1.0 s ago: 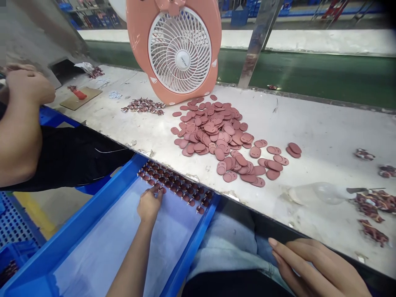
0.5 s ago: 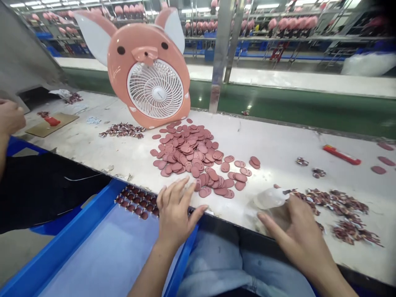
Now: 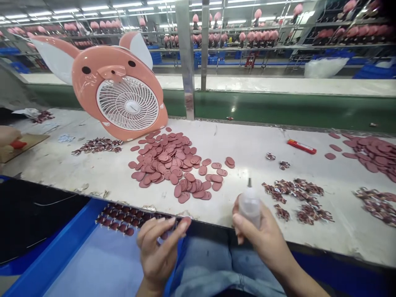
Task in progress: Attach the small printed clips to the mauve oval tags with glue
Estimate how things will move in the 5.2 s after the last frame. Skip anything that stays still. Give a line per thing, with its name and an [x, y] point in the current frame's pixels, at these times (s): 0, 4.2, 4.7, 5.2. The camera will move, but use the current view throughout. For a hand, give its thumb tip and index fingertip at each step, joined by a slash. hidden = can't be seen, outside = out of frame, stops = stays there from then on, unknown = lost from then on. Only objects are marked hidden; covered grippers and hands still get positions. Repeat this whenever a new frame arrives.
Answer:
clear glue bottle with needle tip: [250, 206] [244, 200] [236, 193] [236, 193]
right hand: [232, 214]/[233, 210] [247, 219]/[239, 190] [268, 202]/[266, 187] [286, 224]/[279, 220]

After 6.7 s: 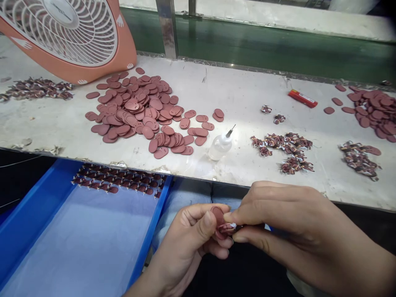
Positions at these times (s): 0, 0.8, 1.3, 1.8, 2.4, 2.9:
mauve oval tag: [218, 221] [221, 233] [211, 215] [209, 212] [207, 208] [199, 206]
small printed clip: [228, 229] [228, 245] [218, 230] [211, 219] [213, 217] [201, 205]
left hand: [219, 209]/[230, 226] [231, 255]/[232, 222] [216, 221]/[222, 207] unknown
right hand: [237, 236]/[230, 239] [234, 240]/[231, 251] unknown

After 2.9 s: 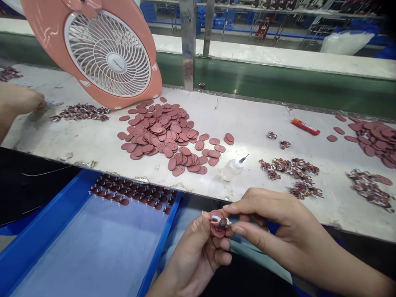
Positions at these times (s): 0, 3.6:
right hand: [235, 224]/[221, 217] [285, 160]/[280, 148]

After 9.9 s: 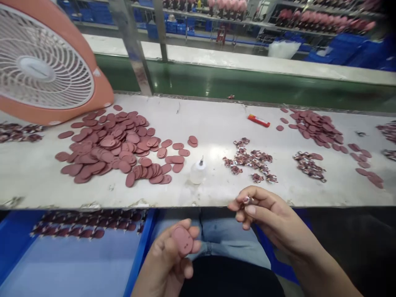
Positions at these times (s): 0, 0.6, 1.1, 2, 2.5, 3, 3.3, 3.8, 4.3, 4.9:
mauve oval tag: [182, 241] [182, 247] [184, 258] [185, 253] [185, 252] [186, 252] [183, 253] [180, 284] [189, 257] [195, 254]
small printed clip: [246, 202] [212, 223] [195, 248] [190, 250] [190, 249] [188, 254] [188, 257] [191, 263] [194, 270] [198, 263]
left hand: [178, 232]/[184, 223] [175, 241]/[187, 231] [176, 250]/[193, 267] [179, 242]/[192, 259] [178, 238]/[192, 248] [182, 238]/[195, 248] [180, 241]/[193, 251] [177, 296]/[195, 271] [187, 248]/[202, 247] [191, 244]/[207, 241]
right hand: [240, 204]/[236, 202] [217, 222]/[207, 216] [199, 255]/[191, 255] [197, 256]/[190, 265] [199, 253]/[193, 263] [197, 257]/[192, 271] [198, 255]/[195, 273] unknown

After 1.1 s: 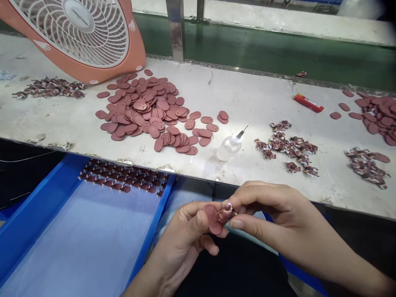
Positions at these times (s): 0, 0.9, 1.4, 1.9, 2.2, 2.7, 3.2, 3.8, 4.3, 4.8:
mauve oval tag: [213, 219] [212, 216] [211, 215] [211, 215] [209, 215] [213, 238] [215, 220] [221, 219] [203, 214] [191, 210]
small printed clip: [226, 213] [218, 214] [218, 213] [216, 217] [215, 220] [218, 225] [222, 231] [225, 227] [208, 217] [194, 213]
left hand: [207, 209]/[219, 229] [207, 204]/[217, 223] [206, 201]/[217, 214] [209, 203]/[219, 215] [208, 204]/[218, 216] [215, 247]/[225, 232] [217, 211]/[228, 215] [220, 209]/[233, 212] [199, 202]/[217, 210] [173, 198]/[208, 204]
right hand: [229, 220]/[224, 217] [225, 221]/[220, 226] [227, 218]/[221, 225] [226, 221]/[220, 231] [227, 220]/[221, 234] unknown

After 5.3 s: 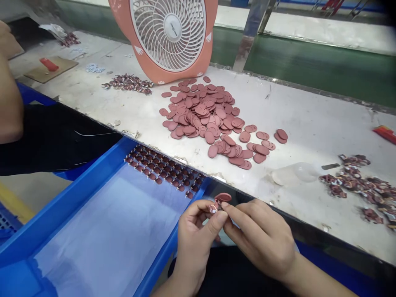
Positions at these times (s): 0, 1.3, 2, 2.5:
clear glue bottle with needle tip: [296, 174] [296, 174] [296, 174] [290, 204]
mauve oval tag: [223, 199] [159, 186] hidden hidden
small printed clip: [215, 207] [157, 189] hidden hidden
left hand: [226, 210]/[217, 213] [163, 186]/[159, 183] [220, 183]/[214, 153] [242, 207]/[246, 205]
right hand: [227, 215]/[222, 206] [245, 228]/[240, 227] [278, 185]/[303, 163] [267, 209]/[271, 190]

